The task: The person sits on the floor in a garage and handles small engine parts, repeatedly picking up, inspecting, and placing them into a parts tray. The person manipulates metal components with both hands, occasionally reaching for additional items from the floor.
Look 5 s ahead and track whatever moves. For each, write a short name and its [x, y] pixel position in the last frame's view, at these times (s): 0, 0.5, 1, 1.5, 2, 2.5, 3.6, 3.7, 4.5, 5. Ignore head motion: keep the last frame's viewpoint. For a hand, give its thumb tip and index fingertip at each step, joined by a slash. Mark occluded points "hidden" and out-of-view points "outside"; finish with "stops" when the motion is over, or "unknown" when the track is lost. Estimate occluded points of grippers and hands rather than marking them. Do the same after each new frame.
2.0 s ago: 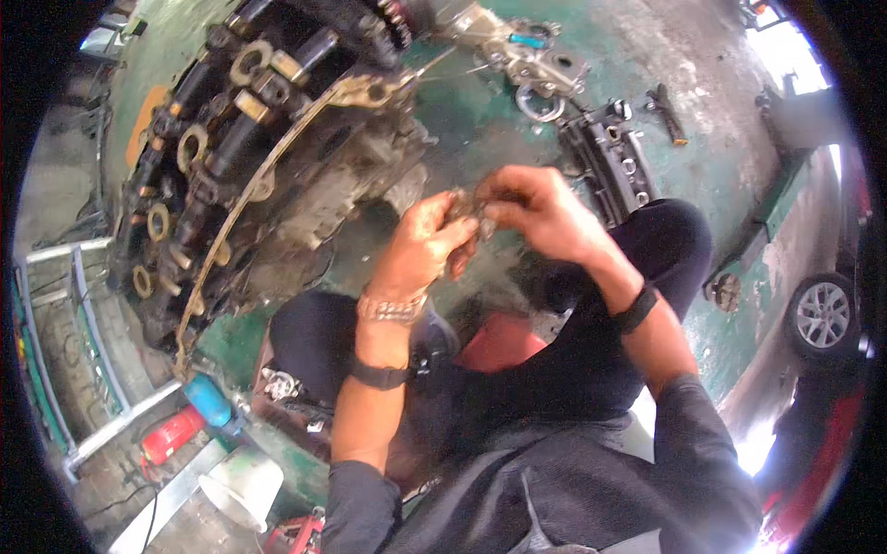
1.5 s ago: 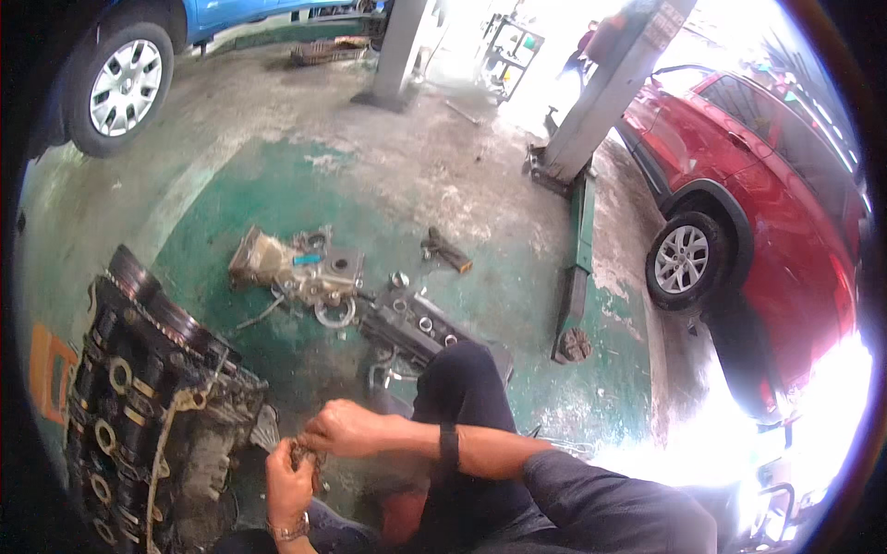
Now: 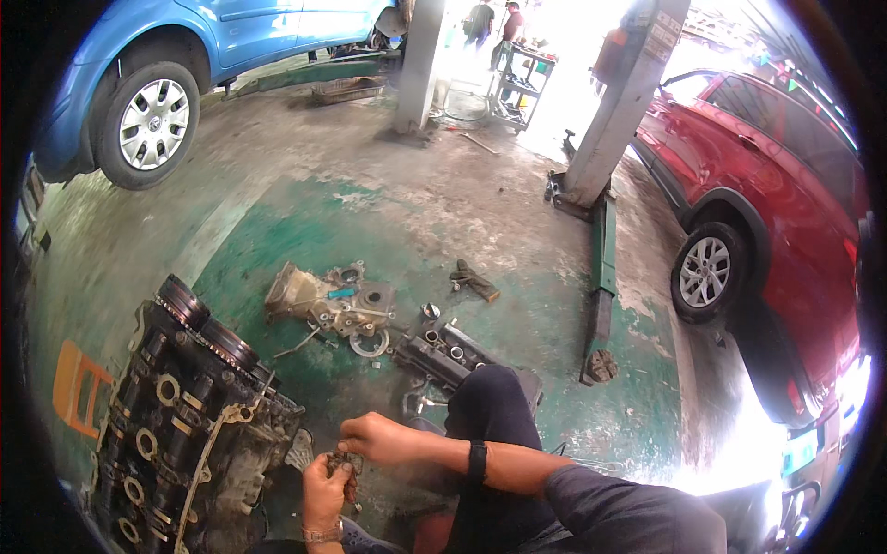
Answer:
small greasy metal engine part (chain tensioner): [338, 464] [321, 457] [328, 458] [333, 461] [324, 459] [319, 455] [314, 446] [317, 447] [331, 448] [337, 456]
left hand: [348, 463]/[346, 465] [317, 449]/[323, 453] [334, 450]/[347, 464] [343, 458]/[344, 459] [339, 458]/[337, 453] [314, 449]/[316, 443] [307, 447]/[316, 440] [312, 445]/[324, 438] [338, 444]/[348, 452] [351, 450]/[353, 460]
right hand: [342, 445]/[349, 441] [343, 458]/[344, 452] [348, 470]/[350, 454] [342, 452]/[344, 438] [341, 446]/[355, 444] [341, 443]/[349, 439] [336, 451]/[346, 461] [338, 447]/[347, 452] [346, 461]/[353, 455] [343, 449]/[347, 441]

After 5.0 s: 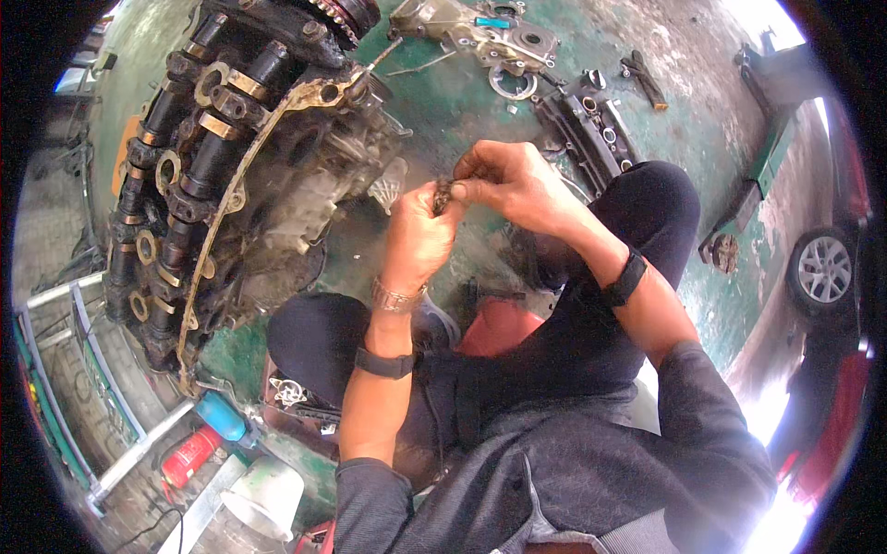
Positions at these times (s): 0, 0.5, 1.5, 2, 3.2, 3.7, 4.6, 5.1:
small greasy metal engine part (chain tensioner): [442, 195] [448, 183] [441, 198] [439, 201] [443, 211] [447, 214] [457, 201] [457, 199]
thin metal pin: hidden [464, 166] [449, 176] [447, 181] [454, 180] [457, 180] stops
left hand: [465, 192]/[462, 206] [461, 185]/[460, 197] [417, 174]/[455, 178] [417, 170]/[455, 178] [445, 188]/[456, 200] [454, 191]/[462, 204] [462, 191]/[465, 202] [463, 192]/[468, 199]
right hand: [459, 186]/[466, 178] [469, 163]/[462, 161] [462, 172]/[458, 166] [462, 180]/[463, 179] [458, 177]/[460, 169] [456, 171]/[471, 173] [458, 168]/[479, 178] [463, 165]/[480, 182]

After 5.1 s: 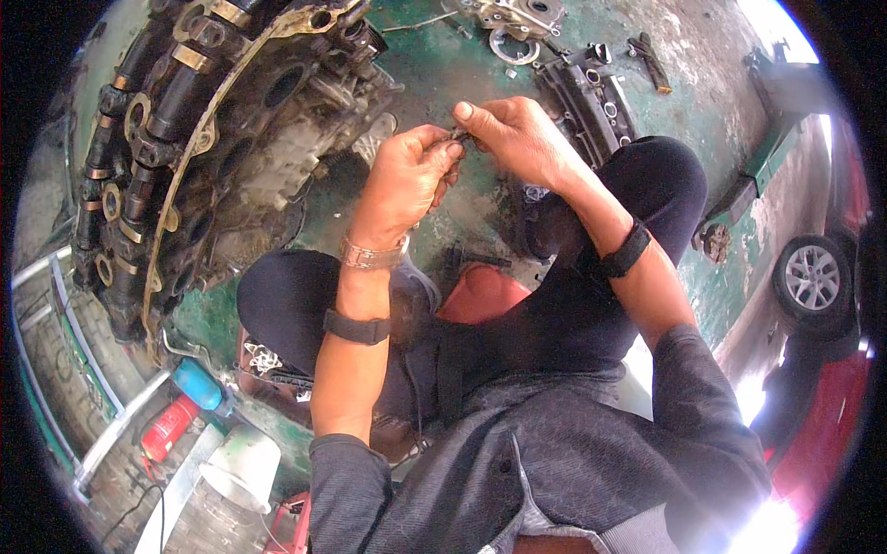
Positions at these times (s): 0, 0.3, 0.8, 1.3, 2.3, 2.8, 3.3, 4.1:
small greasy metal engine part (chain tensioner): [450, 152] [447, 156] [432, 144] [474, 155] hidden hidden hidden hidden
thin metal pin: [459, 133] [459, 126] [459, 113] hidden hidden hidden hidden hidden
left hand: [458, 146]/[463, 154] [448, 134]/[457, 153] [420, 122]/[444, 132] [470, 140]/[476, 164] [373, 367]/[378, 371] [404, 352]/[406, 352] [423, 353]/[428, 356] [376, 378]/[381, 381]
right hand: [460, 116]/[477, 138] [458, 120]/[467, 126] [477, 101]/[468, 97] [474, 116]/[473, 116] [504, 73]/[498, 80] [533, 70]/[528, 71] [524, 79]/[525, 82] [500, 90]/[500, 91]

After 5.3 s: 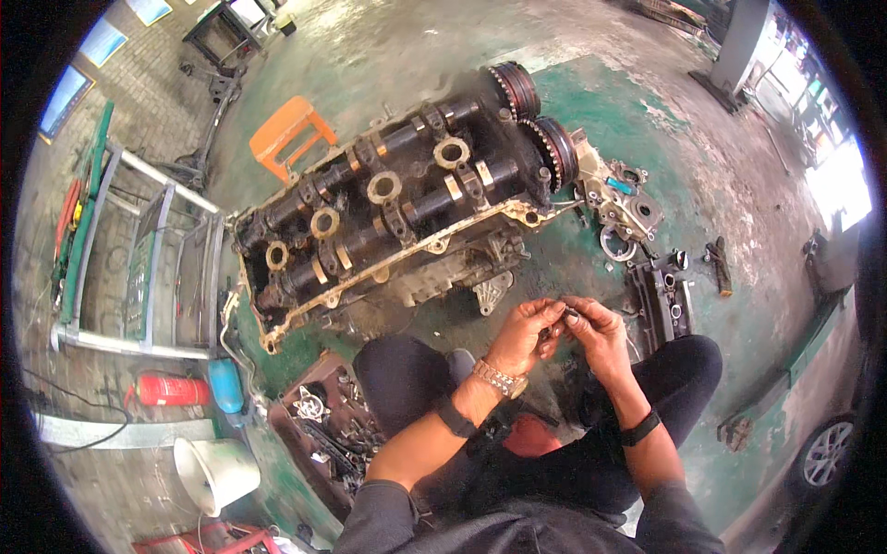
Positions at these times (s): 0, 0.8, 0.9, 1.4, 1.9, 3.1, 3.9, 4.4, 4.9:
small greasy metal engine part (chain tensioner): [556, 327] [531, 305] [531, 300] [549, 311] [545, 316] [549, 322] [548, 317] [542, 317] [556, 329]
left hand: [557, 303]/[561, 315] [515, 283]/[540, 286] [513, 281]/[538, 282] [536, 299]/[555, 303] [551, 326]/[557, 318] [553, 323]/[558, 316] [557, 328]/[558, 316] [546, 309]/[552, 304] [557, 340]/[567, 318]
right hand: [570, 317]/[563, 304] [577, 306]/[574, 297] [572, 309]/[570, 299] [564, 318]/[564, 309] [560, 326]/[563, 318] [561, 324]/[557, 321] [559, 313]/[566, 328] [577, 304]/[571, 300] [569, 313]/[566, 308]

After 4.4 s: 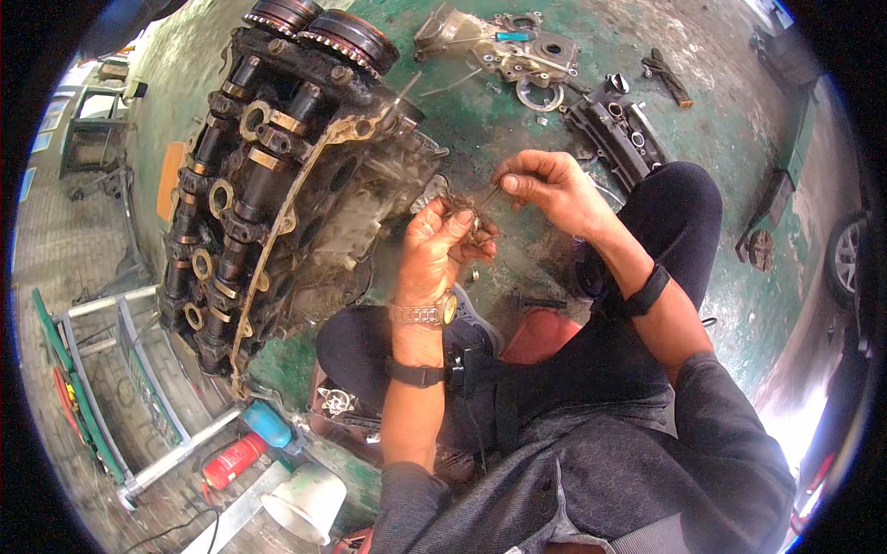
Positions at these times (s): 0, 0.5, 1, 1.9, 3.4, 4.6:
small greasy metal engine part (chain tensioner): [467, 220] [492, 224] [479, 221] [474, 215] [465, 211] [472, 208]
left hand: [466, 209]/[472, 199] [498, 237]/[499, 206] [487, 229]/[485, 201] [482, 215]/[479, 204] [463, 202]/[467, 210] [476, 207]/[481, 214]
right hand: [500, 186]/[494, 183] [499, 200]/[494, 194] [498, 199]/[497, 197] [492, 216]/[492, 206] [482, 221]/[486, 208] [482, 229]/[493, 222]

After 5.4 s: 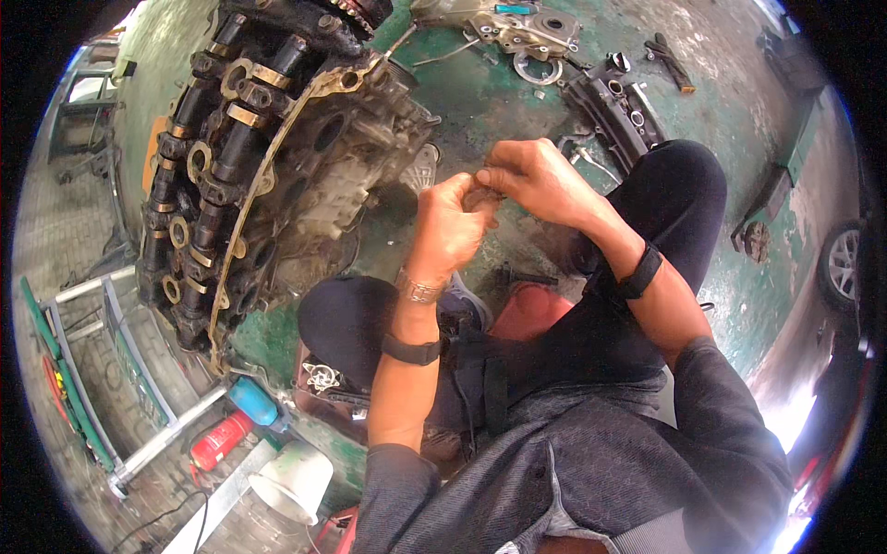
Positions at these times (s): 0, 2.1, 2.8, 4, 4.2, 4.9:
small greasy metal engine part (chain tensioner): [480, 195] [452, 175] [456, 171] [443, 171] [446, 174] [455, 171]
left hand: [490, 201]/[495, 191] [460, 168]/[462, 183] [472, 172]/[465, 171] [466, 164]/[462, 163] [472, 169]/[468, 168] [439, 160]/[463, 164]
right hand: [483, 175]/[502, 172] [478, 188]/[489, 180] [474, 183]/[492, 203] [471, 197]/[478, 195] [474, 196]/[484, 196] [485, 182]/[492, 176]

